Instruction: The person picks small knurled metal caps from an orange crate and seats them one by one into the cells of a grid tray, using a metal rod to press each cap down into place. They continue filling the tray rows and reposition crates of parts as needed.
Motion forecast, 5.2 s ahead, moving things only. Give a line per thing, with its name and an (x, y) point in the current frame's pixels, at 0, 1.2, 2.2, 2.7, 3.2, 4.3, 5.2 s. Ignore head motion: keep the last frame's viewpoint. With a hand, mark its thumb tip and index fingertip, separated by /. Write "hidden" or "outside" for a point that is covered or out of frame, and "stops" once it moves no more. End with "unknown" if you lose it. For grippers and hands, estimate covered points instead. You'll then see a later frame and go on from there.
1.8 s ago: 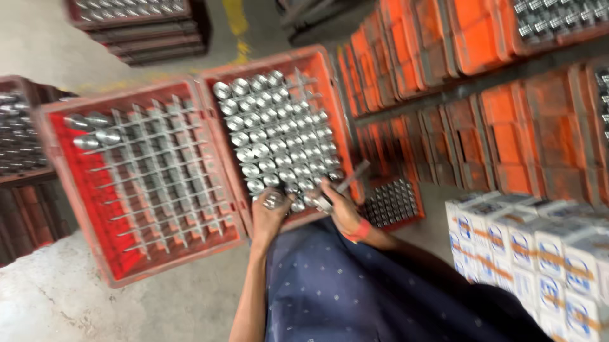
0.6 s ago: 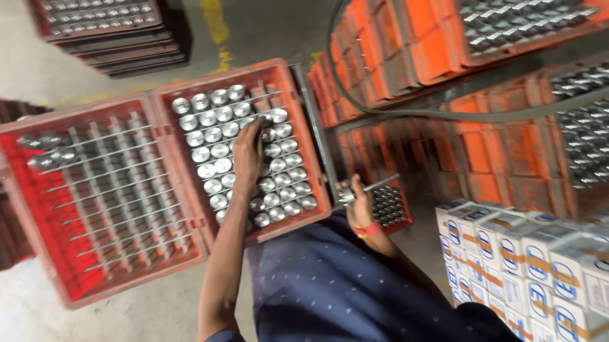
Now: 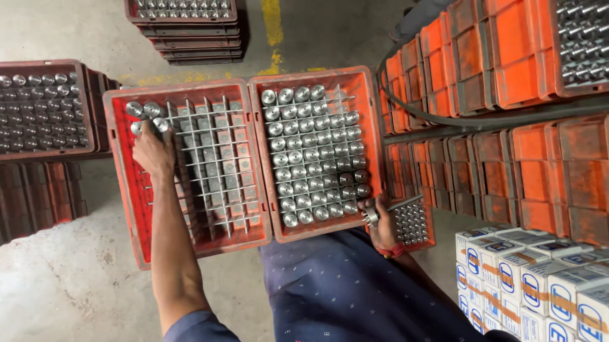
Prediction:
metal rod tool with knurled head: (385, 210) (346, 195) (432, 189) (389, 200) (373, 223) (378, 221) (329, 190)
small shiny metal cap: (161, 125) (335, 216) (351, 103) stops
small shiny metal cap: (151, 110) (151, 110) (151, 110) (151, 110) (151, 110) (151, 112) (293, 217)
left hand: (175, 120)/(150, 112) (342, 226)/(331, 201) (303, 154)/(296, 146) (218, 174)/(208, 168) (163, 111)/(125, 92) (164, 119)/(140, 96) (304, 223)/(294, 210)
right hand: (381, 195)/(372, 198) (331, 190)/(321, 198) (435, 170)/(435, 165) (385, 185)/(374, 185) (373, 209)/(356, 210) (379, 207)/(364, 208) (306, 190)/(304, 184)

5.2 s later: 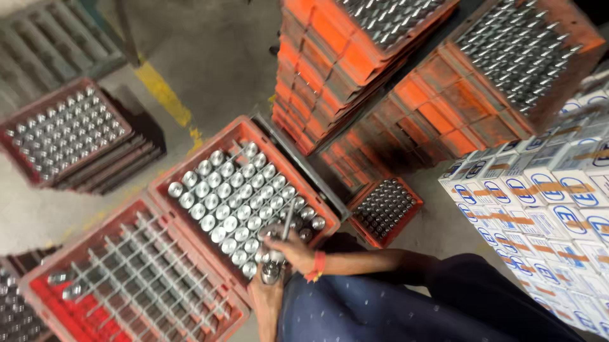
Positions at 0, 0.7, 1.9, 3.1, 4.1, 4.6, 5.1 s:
metal rod tool with knurled head: (286, 228) (300, 215) (337, 215) (301, 225) (362, 207) (338, 237) (306, 221)
small shiny metal cap: (270, 272) (295, 243) (240, 163) stops
small shiny metal cap: (72, 292) (72, 292) (72, 292) (296, 257) (230, 149) stops
small shiny metal cap: (58, 278) (58, 278) (58, 278) (58, 278) (58, 278) (70, 268) (224, 272)
left hand: (285, 270)/(271, 263) (309, 248)/(288, 235) (101, 281)/(58, 286) (308, 257)/(290, 245) (143, 247)/(116, 251) (80, 255)/(51, 265) (245, 256)/(242, 263)
right hand: (266, 241)/(262, 237) (283, 229)/(277, 226) (325, 207)/(319, 219) (282, 238)/(277, 234) (364, 186)/(353, 194) (335, 221)/(328, 233) (292, 229)/(286, 226)

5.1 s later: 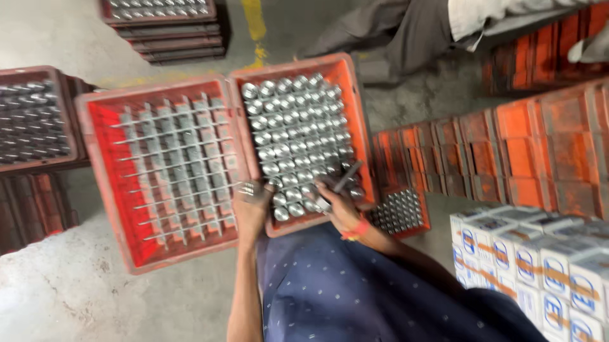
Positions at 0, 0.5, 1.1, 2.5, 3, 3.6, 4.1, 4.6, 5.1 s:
metal rod tool with knurled head: (338, 186) (352, 191) (418, 178) (314, 230) (308, 218) (388, 277) hidden hidden hidden
orange crate with grid divider: (301, 144) (301, 144) (301, 144) (275, 152) (294, 161) (335, 203) (381, 274) (388, 224) (402, 217)
small shiny metal cap: (249, 190) (332, 215) (326, 91) hidden hidden hidden hidden hidden hidden
left hand: (270, 187)/(263, 192) (337, 219)/(324, 209) (322, 104)/(307, 82) (265, 246)/(267, 231) (253, 232)/(257, 225) (296, 208)/(282, 194) (320, 309)/(312, 314) (362, 234)/(356, 231) (382, 220)/(372, 223)
right hand: (322, 186)/(318, 181) (330, 192)/(326, 188) (408, 163)/(405, 157) (296, 217)/(291, 232) (287, 204)/(285, 210) (372, 276)/(365, 275) (438, 299)/(439, 291) (418, 231)/(425, 227) (432, 213)/(441, 210)

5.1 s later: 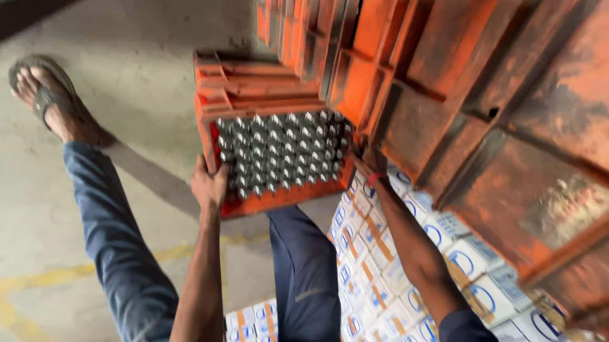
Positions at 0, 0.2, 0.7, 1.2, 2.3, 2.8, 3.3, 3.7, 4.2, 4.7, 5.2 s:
left hand: (234, 149)/(214, 146) (246, 157)/(198, 134) (124, 290)/(105, 259) unknown
right hand: (344, 141)/(359, 139) (350, 149)/(366, 140) (244, 304)/(228, 304) outside unknown

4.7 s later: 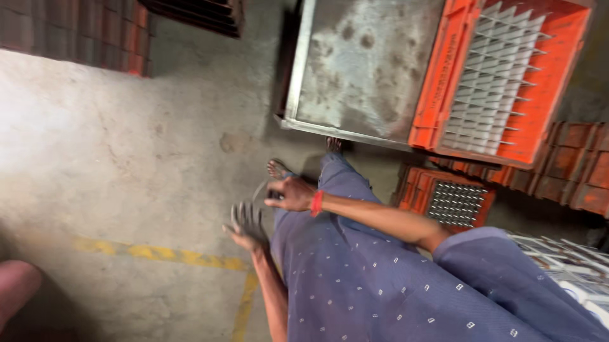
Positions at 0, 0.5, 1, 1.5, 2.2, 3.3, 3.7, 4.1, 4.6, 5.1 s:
metal rod tool with knurled head: (274, 195) (227, 142) outside outside (223, 68) (292, 146) (325, 142) (345, 142) (449, 146) (561, 150)
reddish crate full of metal caps: hidden outside outside outside (189, 4) (266, 61) (355, 61) (359, 55) stops
left hand: (215, 221)/(230, 195) (201, 139)/(177, 127) (133, 204)/(133, 220) (78, 97)/(81, 106) outside outside (401, 15)/outside outside outside (359, 123)/(333, 110)
right hand: (264, 206)/(264, 197) (216, 141)/(220, 140) outside outside (211, 50)/(219, 65) (275, 142)/(279, 148) (311, 136)/(316, 139) (336, 128)/(329, 135) (402, 188)/(396, 189) (558, 135)/(548, 135)

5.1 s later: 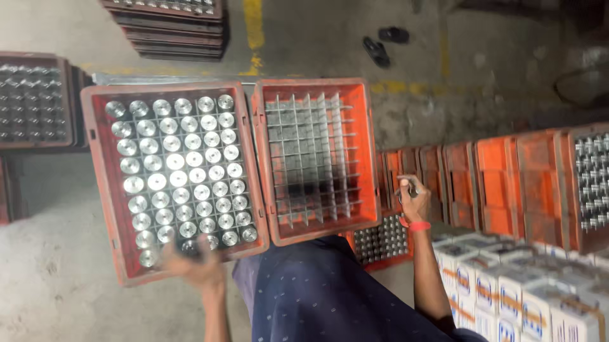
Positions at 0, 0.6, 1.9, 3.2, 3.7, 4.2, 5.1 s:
metal rod tool with knurled head: (410, 188) (368, 152) (364, 152) (357, 157) (352, 153) (354, 149) (317, 220)
orange crate with grid divider: (317, 159) (313, 154) (310, 152) (296, 152) (298, 154) (301, 145) (311, 153)
reddish crate full of metal caps: (175, 179) (164, 171) (161, 168) hidden (172, 170) stops
left hand: (205, 234)/(173, 231) (120, 220)/(93, 231) (116, 218)/(96, 229) unknown
right hand: (401, 177)/(398, 176) (348, 152)/(356, 128) (347, 159)/(346, 140) (344, 146)/(358, 141) (342, 148)/(351, 149) (342, 144)/(354, 149) (307, 211)/(296, 216)

